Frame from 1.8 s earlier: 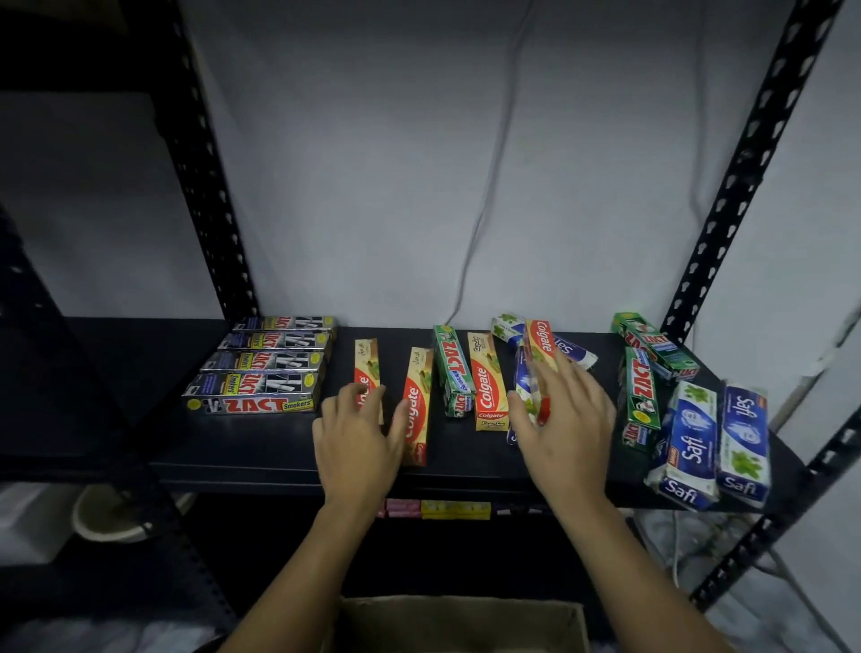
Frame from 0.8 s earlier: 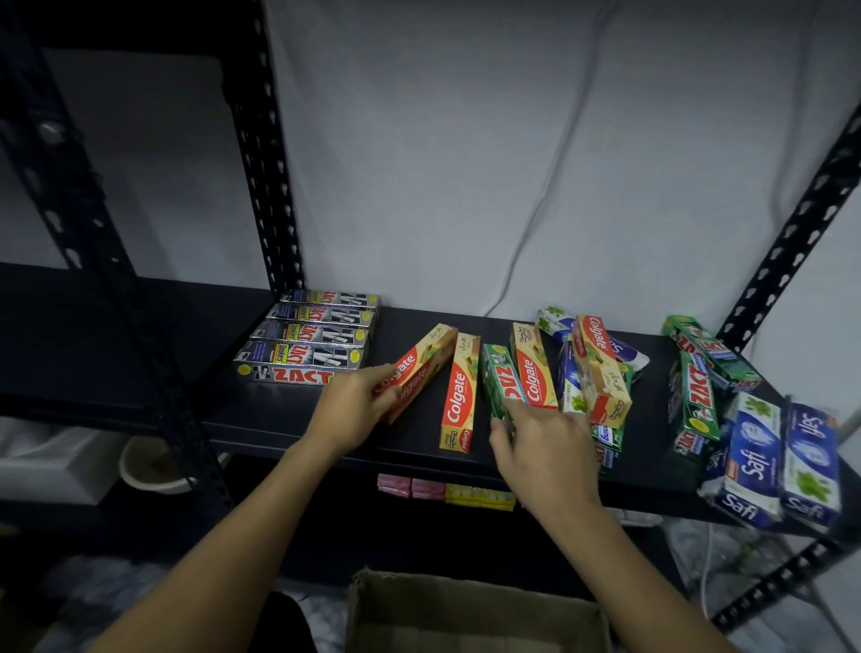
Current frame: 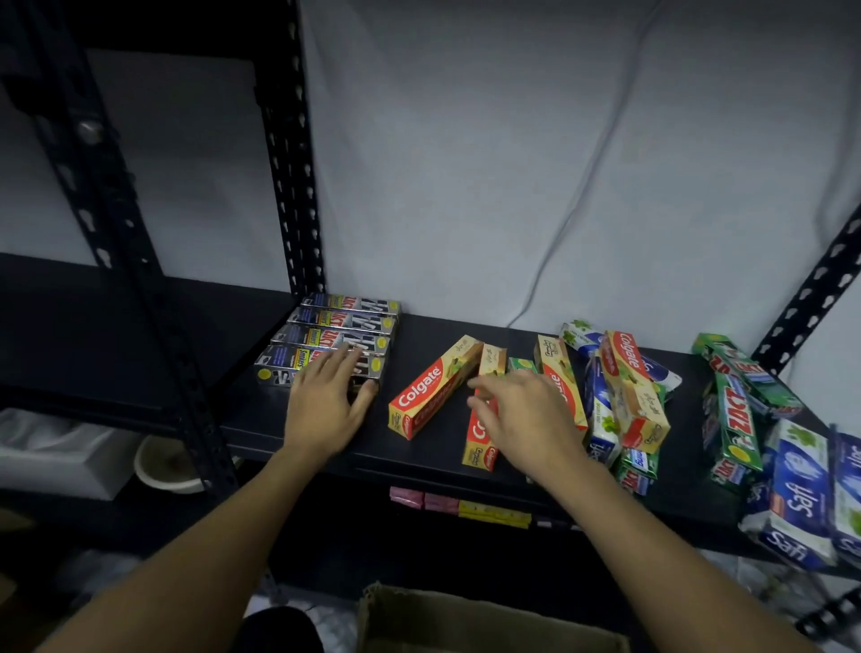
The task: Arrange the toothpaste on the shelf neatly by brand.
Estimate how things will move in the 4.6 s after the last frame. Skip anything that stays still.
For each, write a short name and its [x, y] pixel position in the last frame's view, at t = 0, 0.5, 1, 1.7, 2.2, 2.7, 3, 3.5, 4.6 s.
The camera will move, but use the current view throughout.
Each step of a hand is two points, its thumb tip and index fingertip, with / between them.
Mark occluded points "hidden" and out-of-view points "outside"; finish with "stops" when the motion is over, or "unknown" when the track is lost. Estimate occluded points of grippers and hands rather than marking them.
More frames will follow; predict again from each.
red and cream Colgate toothpaste box: [436, 385] [431, 381] [462, 332] [458, 325] [446, 319] stops
right hand: [469, 396]/[468, 380] [438, 390]/[426, 371] [457, 325]/[456, 316] [470, 332]/[472, 307] [458, 326]/[459, 301] [455, 326]/[457, 301] [457, 327]/[457, 303] [458, 328]/[464, 302] [499, 406]/[482, 377]

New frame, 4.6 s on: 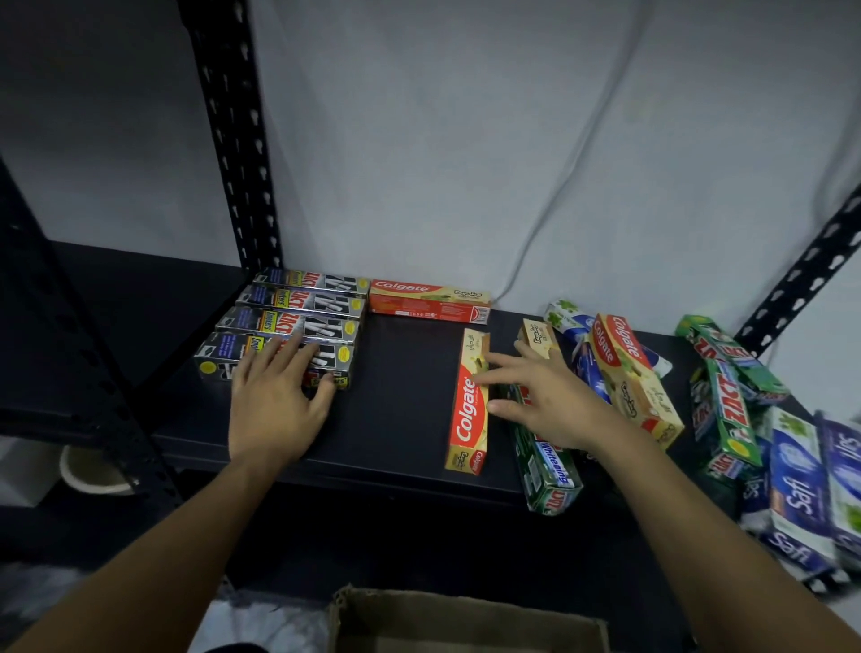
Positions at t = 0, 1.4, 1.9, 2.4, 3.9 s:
red and cream Colgate toothpaste box: [470, 400] [429, 343] [435, 340] [441, 333] [427, 322]
right hand: [487, 403]/[468, 369] [415, 324]/[414, 327] [440, 345]/[435, 312] [475, 342]/[475, 312] [461, 335]/[462, 310]

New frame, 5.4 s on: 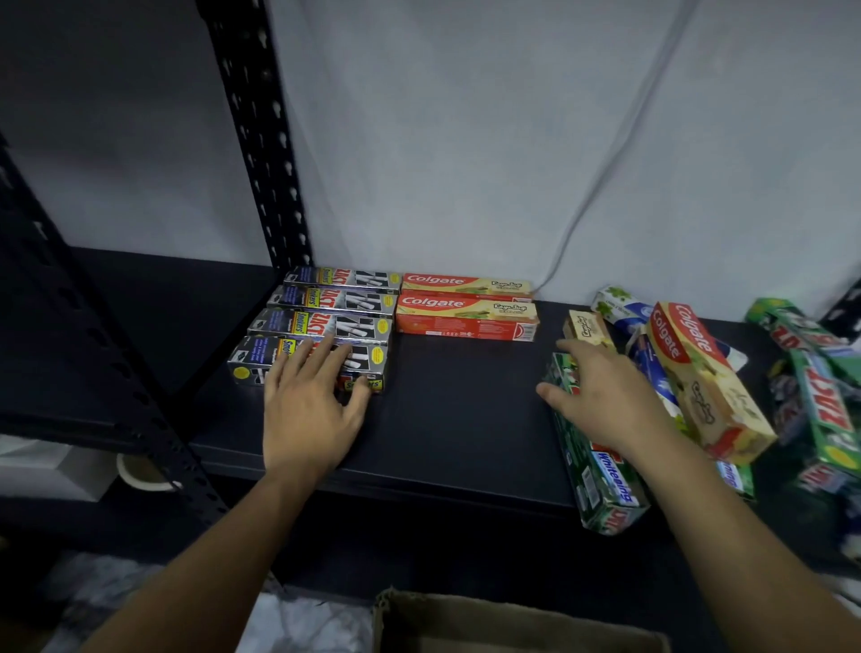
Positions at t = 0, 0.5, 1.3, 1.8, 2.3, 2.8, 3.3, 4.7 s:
red and cream Colgate toothpaste box: [592, 335] [592, 335] [592, 335] [592, 335] [592, 335] [601, 369] [599, 369] [441, 370]
red and cream Colgate toothpaste box: [708, 380] [708, 380] [719, 373] [727, 385] [817, 427] [807, 450] [803, 453] [795, 463]
green Zact toothpaste box: [596, 448] [596, 448] [596, 448] [580, 416] [580, 390] [561, 409] stops
left hand: [359, 380]/[346, 348] [362, 379]/[345, 350] [614, 445]/[567, 376] [581, 489]/[578, 395] [632, 441]/[605, 406] [662, 424]/[584, 399] [657, 425]/[584, 401] [435, 400]/[404, 395]
right hand: [538, 385]/[561, 338] [553, 386]/[568, 354] [707, 426]/[729, 378] [733, 442]/[770, 387] [802, 489]/[859, 446] [761, 527]/[820, 481] [754, 528]/[812, 480] [751, 524]/[784, 488]

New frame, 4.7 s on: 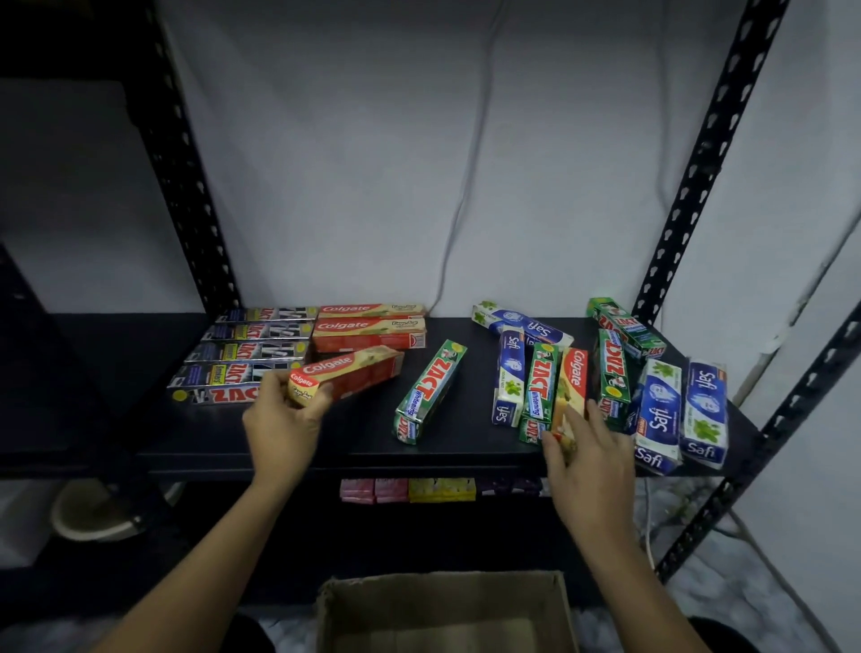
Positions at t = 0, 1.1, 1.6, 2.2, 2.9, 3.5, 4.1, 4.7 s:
red and cream Colgate toothpaste box: [346, 373] [374, 392] [377, 390] [372, 376] [375, 354] [371, 352] stops
green Zact toothpaste box: [430, 390] [478, 372] [487, 372] stops
left hand: [330, 385]/[307, 385] [340, 425]/[330, 393] [324, 396]/[291, 358] [292, 379]/[273, 355] [279, 379]/[254, 365] stops
right hand: [547, 437]/[568, 412] [459, 405]/[462, 381] [437, 406]/[445, 376] [396, 379]/[415, 351] [405, 362]/[435, 333] [403, 358]/[420, 342] [398, 357]/[411, 344] [396, 359]/[427, 326]

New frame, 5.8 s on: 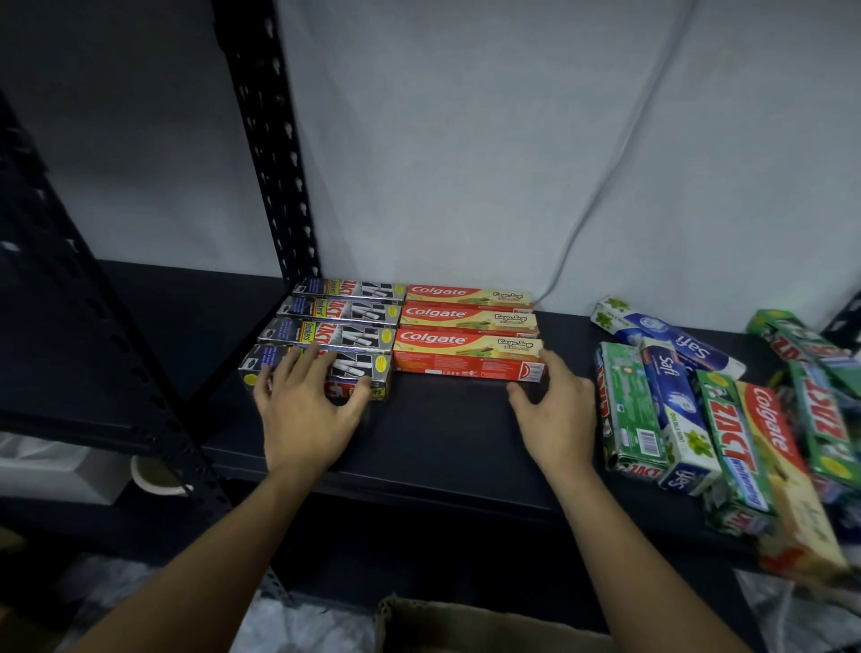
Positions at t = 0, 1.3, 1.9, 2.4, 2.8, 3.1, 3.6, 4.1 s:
red and cream Colgate toothpaste box: [790, 478] [802, 478] outside [559, 468] [510, 446] [496, 444] [491, 417] [474, 387]
left hand: [362, 380]/[332, 361] [580, 456]/[552, 412] [598, 471]/[560, 428] [513, 473]/[512, 394] [471, 467]/[460, 401] [445, 453]/[424, 399] [410, 415]/[371, 347] [393, 395]/[356, 349]
right hand: [513, 383]/[537, 349] [771, 539]/[840, 496] outside [634, 516]/[626, 460] [598, 450]/[603, 416] [553, 475]/[567, 416] [552, 445]/[564, 426] [528, 409]/[547, 380]

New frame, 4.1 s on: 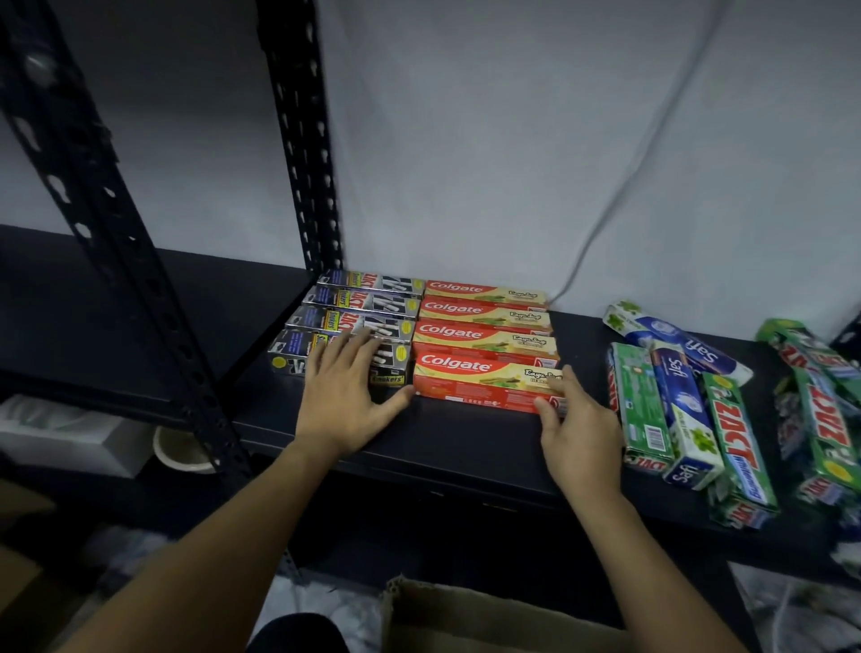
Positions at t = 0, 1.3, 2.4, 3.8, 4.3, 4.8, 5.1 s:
green Zact toothpaste box: [737, 447] [737, 447] [737, 447] [740, 435] [768, 455] [783, 467] [791, 439]
left hand: [412, 382]/[378, 338] [407, 376]/[368, 339] [403, 377]/[375, 341] [673, 491]/[671, 424] [677, 495]/[677, 423] [675, 495]/[675, 417] [673, 496]/[665, 413]
right hand: [539, 401]/[558, 375] [547, 394]/[554, 387] [547, 397]/[565, 361] [724, 496]/[744, 450] [794, 500]/[803, 465] [786, 510]/[820, 479] [711, 461]/[755, 427]

